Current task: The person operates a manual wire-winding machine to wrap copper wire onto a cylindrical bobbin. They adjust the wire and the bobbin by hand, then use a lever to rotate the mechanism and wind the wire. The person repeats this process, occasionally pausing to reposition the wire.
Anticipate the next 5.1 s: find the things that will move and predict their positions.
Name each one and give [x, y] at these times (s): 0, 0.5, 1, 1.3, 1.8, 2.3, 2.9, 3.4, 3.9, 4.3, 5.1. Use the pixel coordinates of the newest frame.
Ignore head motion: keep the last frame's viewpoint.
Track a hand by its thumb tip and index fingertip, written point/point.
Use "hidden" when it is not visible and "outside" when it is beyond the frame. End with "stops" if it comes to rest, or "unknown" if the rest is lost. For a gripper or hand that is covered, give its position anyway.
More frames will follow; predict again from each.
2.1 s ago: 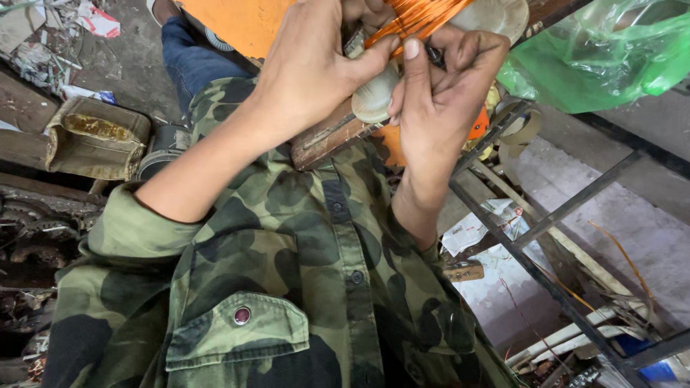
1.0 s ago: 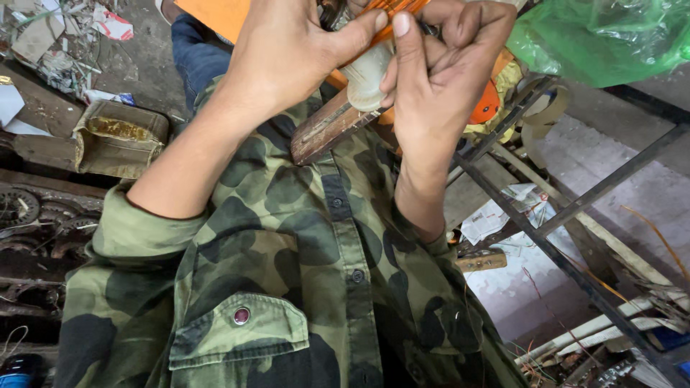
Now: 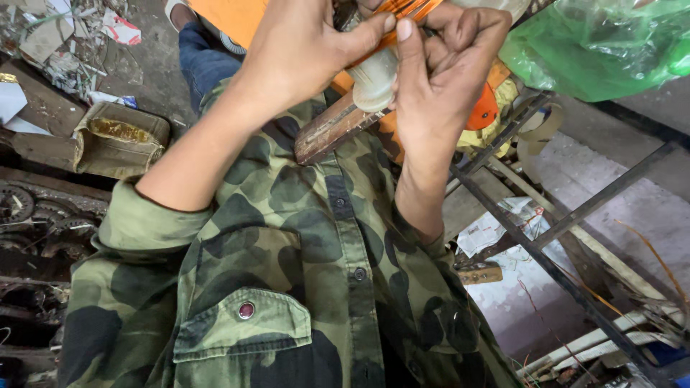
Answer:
wooden winding arm with white bobbins and copper wire coil: [399, 22] [409, 6] [408, 4] [411, 7] [417, 1] [397, 35] [401, 57] [396, 54] [405, 7] outside outside
right hand: [407, 24]/[450, 40] [410, 27]/[452, 42] [421, 47]/[454, 33] [483, 230]/[495, 201] [535, 336]/[511, 314] [466, 22]/[481, 22] [476, 15]/[466, 0] [438, 34]/[424, 6] [433, 26]/outside stops

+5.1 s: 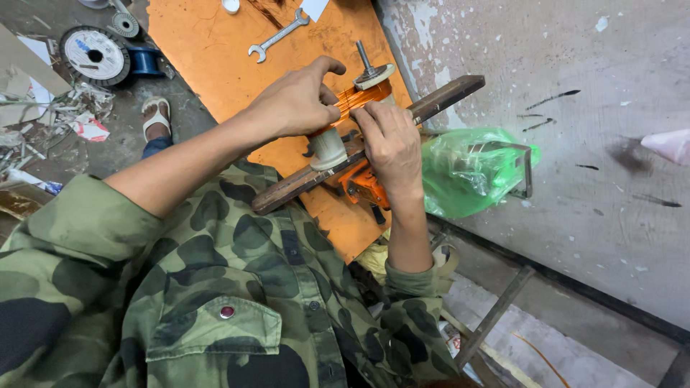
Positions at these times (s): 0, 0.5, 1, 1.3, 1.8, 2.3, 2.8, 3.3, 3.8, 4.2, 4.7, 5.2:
wooden winding arm with white bobbins and copper wire coil: [358, 106] [353, 109] [356, 104] [352, 107] [350, 110] [348, 112] [352, 110] [357, 106] [366, 101] [368, 102] [365, 103] [372, 98]
left hand: [331, 111]/[335, 66] [328, 105]/[334, 62] [343, 102]/[346, 63] [344, 100]/[350, 62] [344, 101]/[352, 68] [335, 107]/[354, 84] [335, 108]/[355, 84] [339, 122]/[350, 90] [344, 118]/[355, 107] [349, 122]/[353, 110] [360, 114]/[363, 102] [359, 113]/[366, 105]
right hand: [364, 125]/[358, 107] [362, 130]/[356, 107] [366, 126]/[359, 107] [366, 123]/[359, 108] [367, 124]/[360, 108] [362, 126]/[360, 112] [365, 139]/[358, 122] [370, 134]/[364, 119] [361, 125]/[368, 113] [364, 128]/[368, 119] [367, 123]/[371, 112] [365, 132]/[363, 120]

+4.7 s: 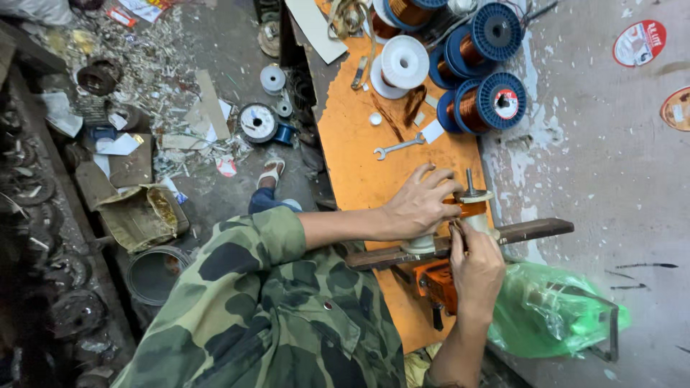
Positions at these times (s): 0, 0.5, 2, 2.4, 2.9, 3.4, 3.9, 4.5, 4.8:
left hand: [451, 221]/[457, 212] [451, 219]/[458, 215] [426, 214]/[443, 210] [447, 214]/[457, 211] [437, 220]/[450, 219] [446, 216]/[456, 213] [437, 218]/[452, 221] [436, 225]/[447, 223] [433, 226]/[442, 225]
right hand: [456, 229]/[462, 222] [451, 236]/[452, 226] [449, 230]/[457, 227] [439, 234]/[447, 232] [460, 223]/[468, 219] [443, 230]/[452, 226] [463, 231]/[469, 222] [454, 222]/[460, 212] [453, 221]/[459, 215]

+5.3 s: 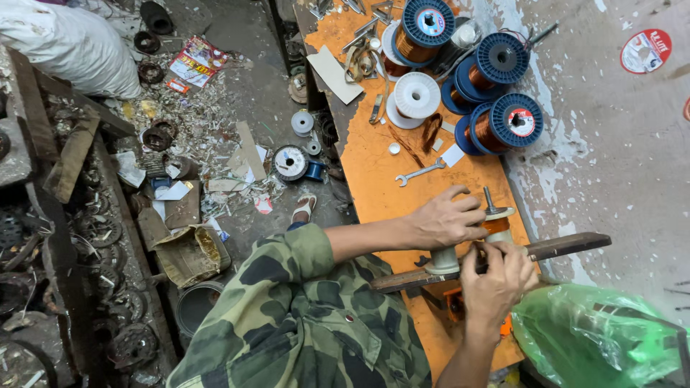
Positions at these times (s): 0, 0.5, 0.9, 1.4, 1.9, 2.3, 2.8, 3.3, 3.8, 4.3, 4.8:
wooden winding arm with white bobbins and copper wire coil: [487, 228] [463, 233] [472, 233] stops
left hand: [470, 235]/[484, 233] [459, 226]/[467, 203] [451, 238]/[468, 194] [456, 229]/[469, 200] [454, 231]/[468, 206] [455, 231]/[467, 207] [456, 237]/[467, 209] [454, 239]/[465, 212] [451, 232]/[455, 204] [459, 261]/[468, 205] [460, 253]/[468, 210]
right hand: [475, 250]/[485, 245] [468, 256]/[478, 252] [471, 258]/[480, 253] [471, 260]/[477, 256] [471, 260]/[476, 257] [470, 260]/[475, 257] [471, 260]/[477, 257] [472, 261]/[477, 257] [482, 255]/[484, 254] [508, 246]/[533, 245] [506, 244]/[527, 239]

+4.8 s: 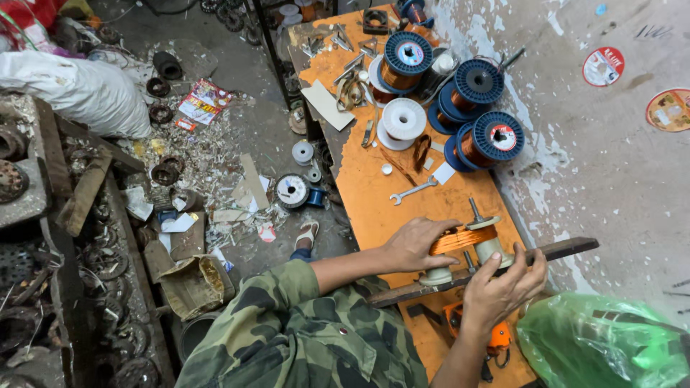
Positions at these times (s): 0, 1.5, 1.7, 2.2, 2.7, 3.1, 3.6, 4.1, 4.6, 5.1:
left hand: [455, 265]/[459, 223] [445, 239]/[456, 223] [447, 246]/[460, 234] [456, 245]/[458, 237] [457, 243]/[459, 235] [455, 245]/[459, 238] [446, 233]/[447, 226] [447, 238]/[452, 233] [442, 234]/[448, 222] [440, 238]/[449, 233]
right hand: [498, 254]/[518, 247] [493, 260]/[507, 251] [498, 261]/[511, 252] [498, 257]/[511, 249] [499, 256]/[507, 248] [497, 257]/[504, 248] [492, 259]/[498, 251] [492, 259]/[498, 251] [490, 261]/[494, 253] [492, 268]/[497, 257]

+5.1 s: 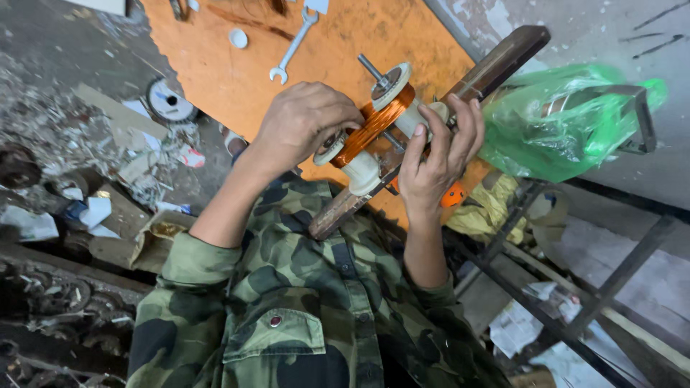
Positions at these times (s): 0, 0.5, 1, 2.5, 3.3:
left hand: [348, 130]/[355, 118] [358, 136]/[360, 124] [356, 166]/[375, 148] [356, 143]/[349, 95] [361, 148]/[360, 105]
right hand: [422, 127]/[424, 111] [428, 129]/[431, 116] [407, 140]/[417, 131] [371, 159]/[372, 142] [380, 150]/[387, 139]

